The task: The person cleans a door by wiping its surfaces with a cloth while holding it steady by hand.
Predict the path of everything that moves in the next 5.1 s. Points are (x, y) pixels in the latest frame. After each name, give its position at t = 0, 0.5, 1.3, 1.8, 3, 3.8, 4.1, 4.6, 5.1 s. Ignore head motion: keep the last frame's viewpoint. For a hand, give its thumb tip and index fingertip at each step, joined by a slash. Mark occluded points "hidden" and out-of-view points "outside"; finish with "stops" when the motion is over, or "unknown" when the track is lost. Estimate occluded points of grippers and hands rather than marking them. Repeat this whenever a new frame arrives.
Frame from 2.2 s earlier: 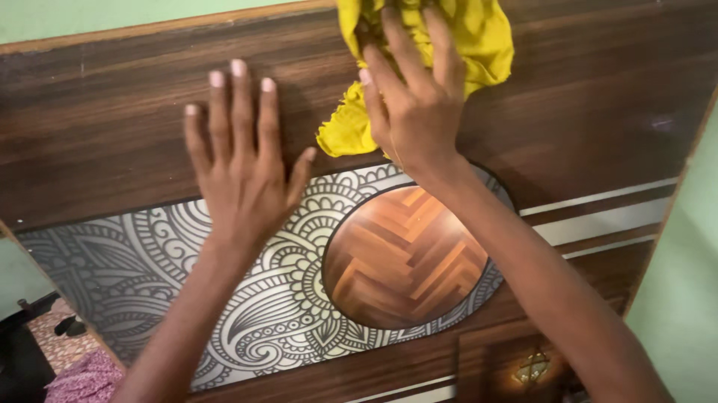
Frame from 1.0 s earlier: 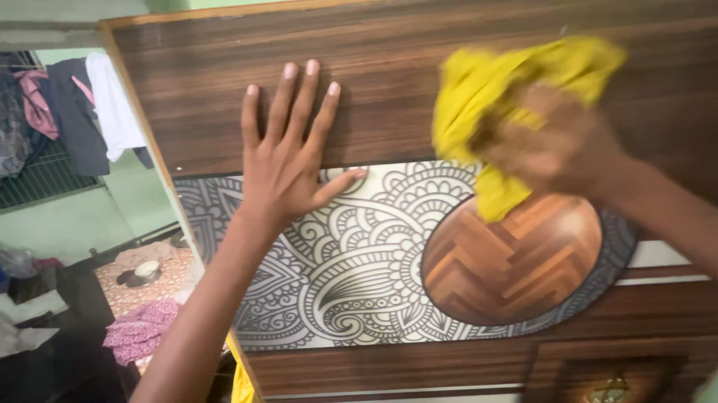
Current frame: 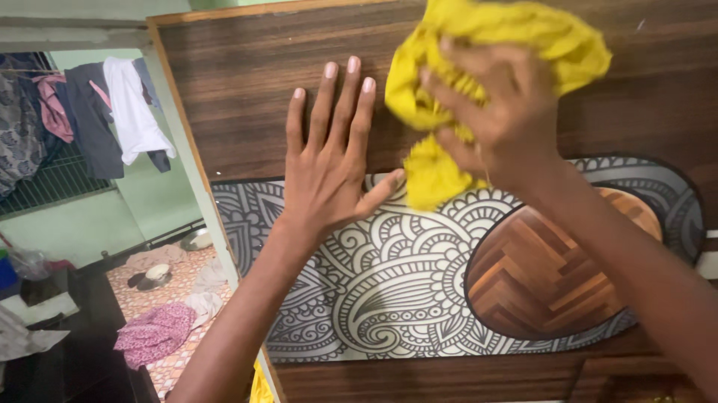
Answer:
yellow cleaning cloth: (477, 84) (617, 161) (655, 164) (466, 257) (700, 162) (475, 126) (474, 49) (341, 51) (217, 70)
left hand: (403, 167)/(363, 82) (407, 163)/(384, 85) (411, 161)/(382, 86) (411, 163)/(382, 87) (407, 162)/(369, 85) (380, 149)/(345, 80) (362, 151)/(329, 88) (289, 171)/(241, 117) (228, 180)/(168, 147)
right hand: (441, 125)/(433, 79) (566, 189)/(579, 161) (629, 169)/(635, 142) (419, 276)/(433, 261) outside (474, 191)/(421, 169) (420, 104)/(407, 29) (313, 117)/(268, 38) (206, 118)/(140, 56)

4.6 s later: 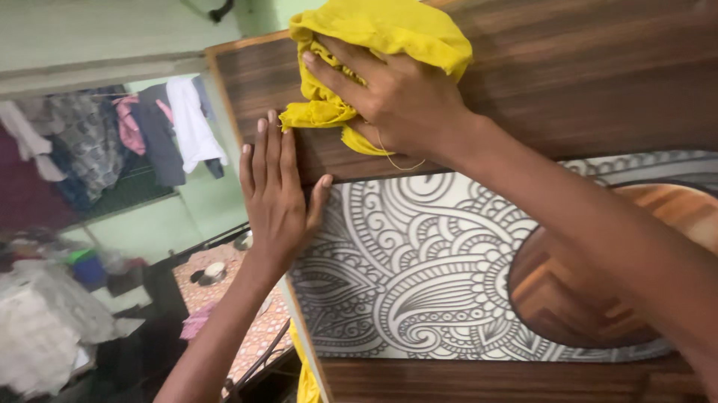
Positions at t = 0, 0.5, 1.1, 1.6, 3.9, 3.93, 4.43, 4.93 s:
yellow cleaning cloth: (376, 62) (265, 88) (321, 223) (273, 105) (325, 216) (321, 221) (289, 97) (320, 154)
left hand: (330, 176)/(286, 128) (277, 186)/(226, 158) (235, 212)/(214, 181) (331, 232)/(264, 182) unknown
right hand: (352, 124)/(309, 57) (257, 131)/(203, 82) (327, 260)/(280, 246) (275, 116)/(223, 86) (325, 241)/(280, 240) (324, 244)/(275, 242) (291, 123)/(234, 95) (324, 188)/(268, 170)

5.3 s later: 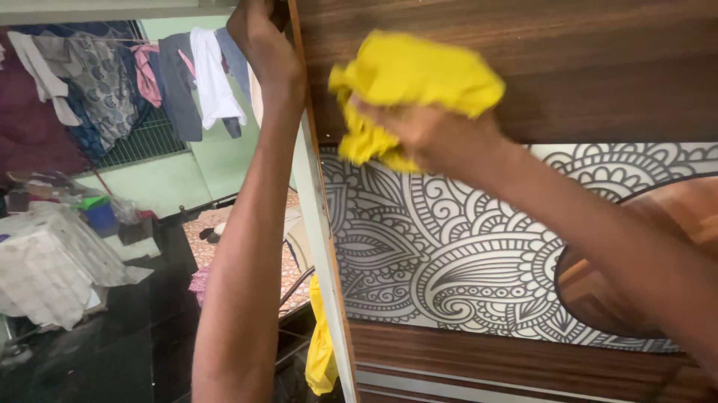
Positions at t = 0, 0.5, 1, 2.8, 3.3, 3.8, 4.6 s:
yellow cleaning cloth: (409, 90) (583, 33) (706, 37) outside (713, 68) outside outside
left hand: outside/(276, 5) outside/(267, 20) outside/(281, 5) (412, 2)/outside unknown
right hand: (392, 134)/(348, 96) (606, 62)/(614, 6) (704, 39)/outside (666, 63)/outside (648, 110)/(651, 50) outside (649, 104)/(682, 37)

